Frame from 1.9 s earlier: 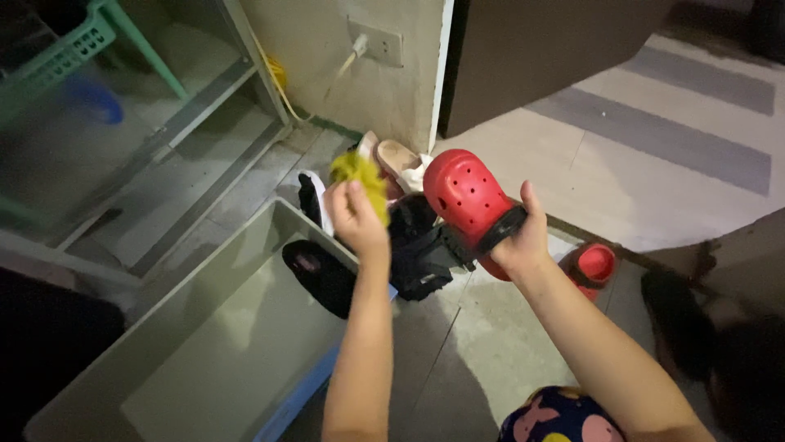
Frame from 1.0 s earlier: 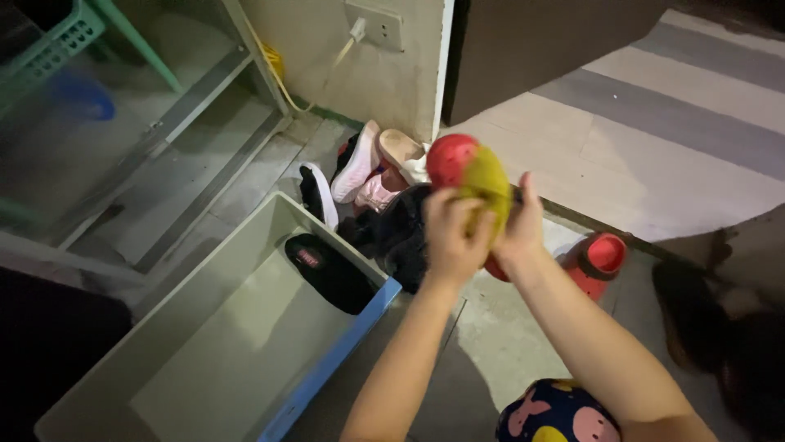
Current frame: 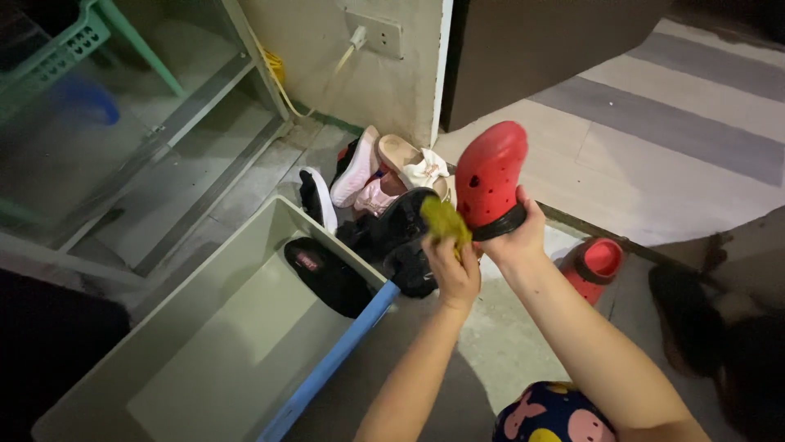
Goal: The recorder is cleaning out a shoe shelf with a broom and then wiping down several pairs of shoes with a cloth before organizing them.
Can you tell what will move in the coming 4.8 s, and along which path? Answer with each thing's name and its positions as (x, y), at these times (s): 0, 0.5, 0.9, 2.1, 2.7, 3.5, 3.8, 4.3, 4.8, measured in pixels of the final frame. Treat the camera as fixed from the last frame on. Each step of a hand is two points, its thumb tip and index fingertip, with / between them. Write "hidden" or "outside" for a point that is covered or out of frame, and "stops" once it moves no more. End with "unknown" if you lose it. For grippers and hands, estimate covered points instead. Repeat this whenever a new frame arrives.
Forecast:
red clog with black strap: (489, 182) (516, 196) (488, 209) (473, 224) (463, 242) (499, 246) (489, 244) (499, 234) (503, 223)
yellow cloth: (445, 222) (388, 218) (440, 202) (407, 211) (400, 245) (405, 240) (409, 235) (485, 255) (420, 298)
left hand: (468, 244)/(454, 233) (384, 216)/(380, 213) (434, 219)/(433, 214) (430, 268)/(446, 240) (431, 274)/(432, 259) (430, 221)/(419, 198) (421, 194)/(418, 192) (486, 280)/(494, 282) (446, 255)/(443, 250)
right hand: (519, 189)/(496, 172) (478, 207)/(476, 194) (452, 247)/(446, 239) (466, 259)/(455, 255) (460, 271)/(454, 271) (520, 215)/(485, 209) (514, 216)/(488, 211) (514, 220)/(517, 212) (518, 204)/(511, 208)

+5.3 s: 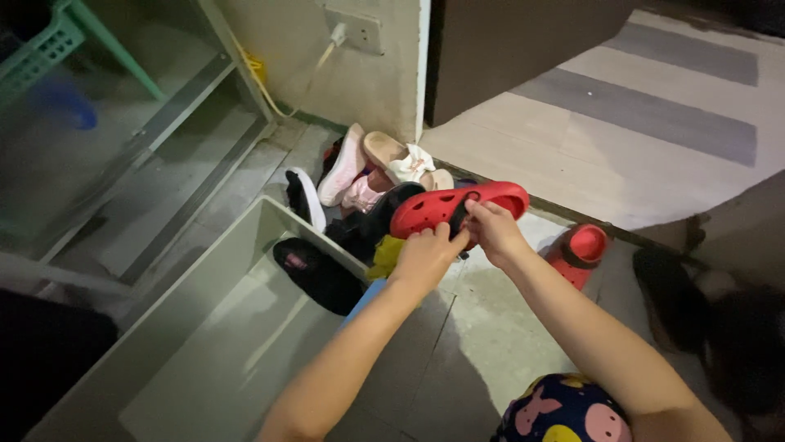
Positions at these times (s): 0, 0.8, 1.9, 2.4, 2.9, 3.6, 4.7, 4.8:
red clog with black strap: (459, 209) (520, 222) (295, 228) (265, 301) (274, 321) stops
red clog with black strap: (578, 255) (559, 267) (436, 242) (383, 251) (409, 223) (414, 184) (490, 204) (491, 203)
yellow cloth: (386, 257) (499, 291) (323, 303) (301, 351) (328, 224) (439, 168) (436, 178) (431, 174)
left hand: (447, 249)/(462, 232) (516, 259)/(507, 248) (317, 256)/(297, 250) (289, 312)/(278, 313) (299, 180)/(296, 168) (457, 201)/(443, 201) (451, 182)/(451, 174) (441, 179)/(439, 172)
right hand: (472, 200)/(469, 211) (550, 264)/(566, 242) (455, 222)/(452, 231) (417, 221)/(400, 224) (428, 215)/(419, 211) (471, 174)/(438, 176) (449, 223)/(443, 214) (449, 226)/(442, 212)

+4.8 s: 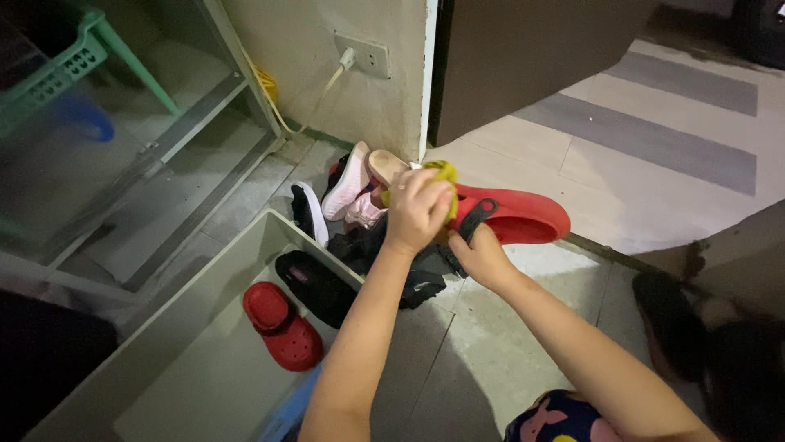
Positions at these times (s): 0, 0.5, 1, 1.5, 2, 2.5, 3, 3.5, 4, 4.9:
red clog with black strap: (495, 215) (498, 209) (497, 211) (486, 207) (456, 201) (483, 214) (484, 221) (454, 210) (477, 226) (463, 210)
yellow cloth: (438, 187) (409, 207) (418, 208) (393, 207) (429, 211) (419, 202) (463, 219) (458, 234) (420, 206) (451, 243)
left hand: (448, 191)/(446, 185) (464, 199)/(463, 193) (474, 196)/(470, 197) (364, 171)/(365, 176) (428, 206)/(408, 196) (414, 190)/(396, 180) (469, 223)/(462, 209) (471, 246)/(459, 235) (394, 193)/(397, 186) (454, 249)/(450, 239)
right hand: (453, 236)/(447, 223) (454, 242)/(448, 229) (449, 245)/(446, 233) (476, 214)/(469, 211) (488, 193)/(460, 184) (459, 225)/(456, 222) (442, 271)/(439, 255) (527, 177)/(447, 186) (453, 240)/(444, 244) (541, 174)/(464, 177)

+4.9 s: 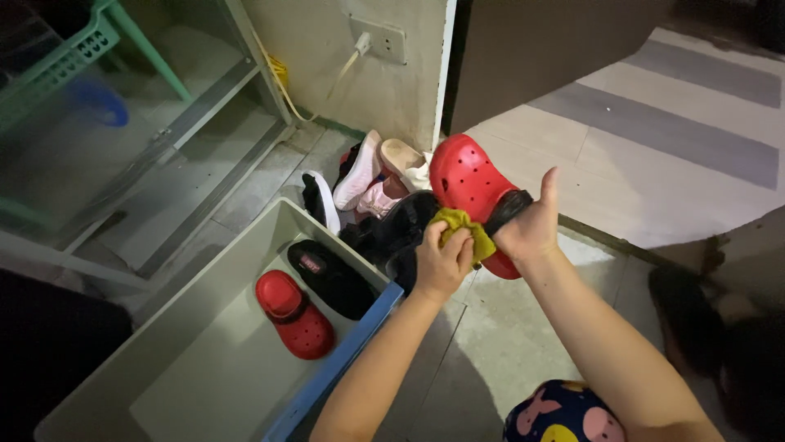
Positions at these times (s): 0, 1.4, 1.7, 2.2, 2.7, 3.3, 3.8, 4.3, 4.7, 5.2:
red clog with black strap: (478, 200) (490, 208) (507, 207) (480, 192) (475, 223) (465, 250) (459, 247) (509, 217) (470, 211) (362, 225)
yellow cloth: (465, 233) (430, 197) (443, 221) (438, 247) (444, 235) (401, 227) (408, 213) (486, 308) (448, 287) (452, 281)
left hand: (468, 239)/(464, 229) (433, 186)/(416, 171) (445, 200)/(440, 183) (438, 211)/(436, 197) (426, 209)/(419, 198) (398, 187)/(400, 179) (395, 181)/(406, 173) (488, 275)/(494, 269) (457, 275)/(431, 221) (313, 216)/(322, 212)
right hand: (560, 164)/(480, 166) (493, 191)/(494, 201) (478, 209)/(484, 218) (453, 235)/(477, 216) (480, 203)/(493, 216) (432, 271)/(455, 270) (471, 222)/(478, 235) (528, 198)/(526, 216) (513, 206)/(501, 201) (369, 223)/(377, 226)

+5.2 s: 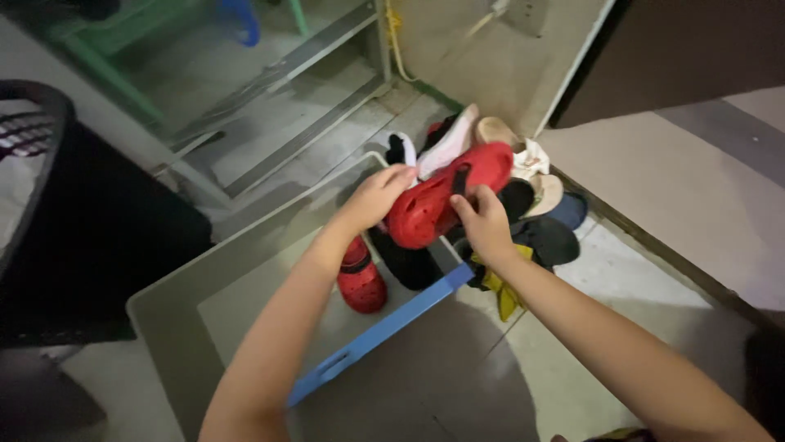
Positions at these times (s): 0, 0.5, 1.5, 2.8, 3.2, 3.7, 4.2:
red clog with black strap: (359, 275) (353, 265) (312, 299) (385, 269) stops
red clog with black strap: (449, 195) (375, 224) (356, 273) (379, 268) stops
all-black sandal: (505, 203) (505, 203) (505, 203) (500, 201) (508, 207) (611, 225) (626, 232)
all-black sandal: (534, 246) (534, 246) (534, 246) (534, 246) (534, 246) (601, 287) (577, 286)
left hand: (408, 175)/(415, 173) (368, 281)/(360, 253) (328, 295)/(329, 299) (508, 215)/(484, 201) (524, 216)/(505, 216) (608, 248)/(597, 238) (490, 213)/(488, 192)
right hand: (459, 195)/(465, 200) (382, 246)/(383, 233) (347, 285)/(348, 276) (575, 229)/(579, 221) (600, 240)/(605, 228) (592, 232)/(600, 218) (556, 222)/(568, 197)

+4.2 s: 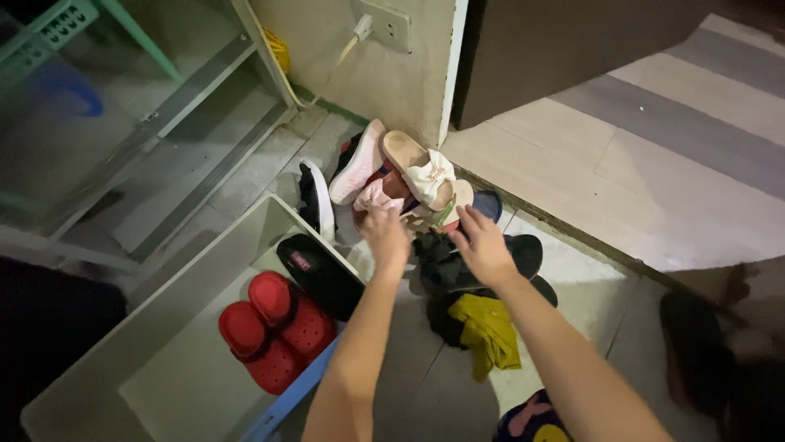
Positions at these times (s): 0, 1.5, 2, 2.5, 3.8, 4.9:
black sandal with white sole: (316, 200) (329, 154) (477, 181) (479, 183) (478, 206) (523, 198)
black sandal with white sole: (357, 162) (357, 162) (357, 162) (357, 162) (354, 148) (447, 177)
left hand: (400, 229)/(393, 208) (367, 195)/(349, 195) (483, 240)/(466, 219) (489, 216)/(470, 201) (354, 171)/(317, 158) (435, 203)/(434, 199)
right hand: (452, 235)/(460, 207) (440, 230)/(447, 206) (504, 192)/(476, 192) (512, 195)/(489, 188) (510, 200)/(481, 200) (542, 205)/(519, 203)

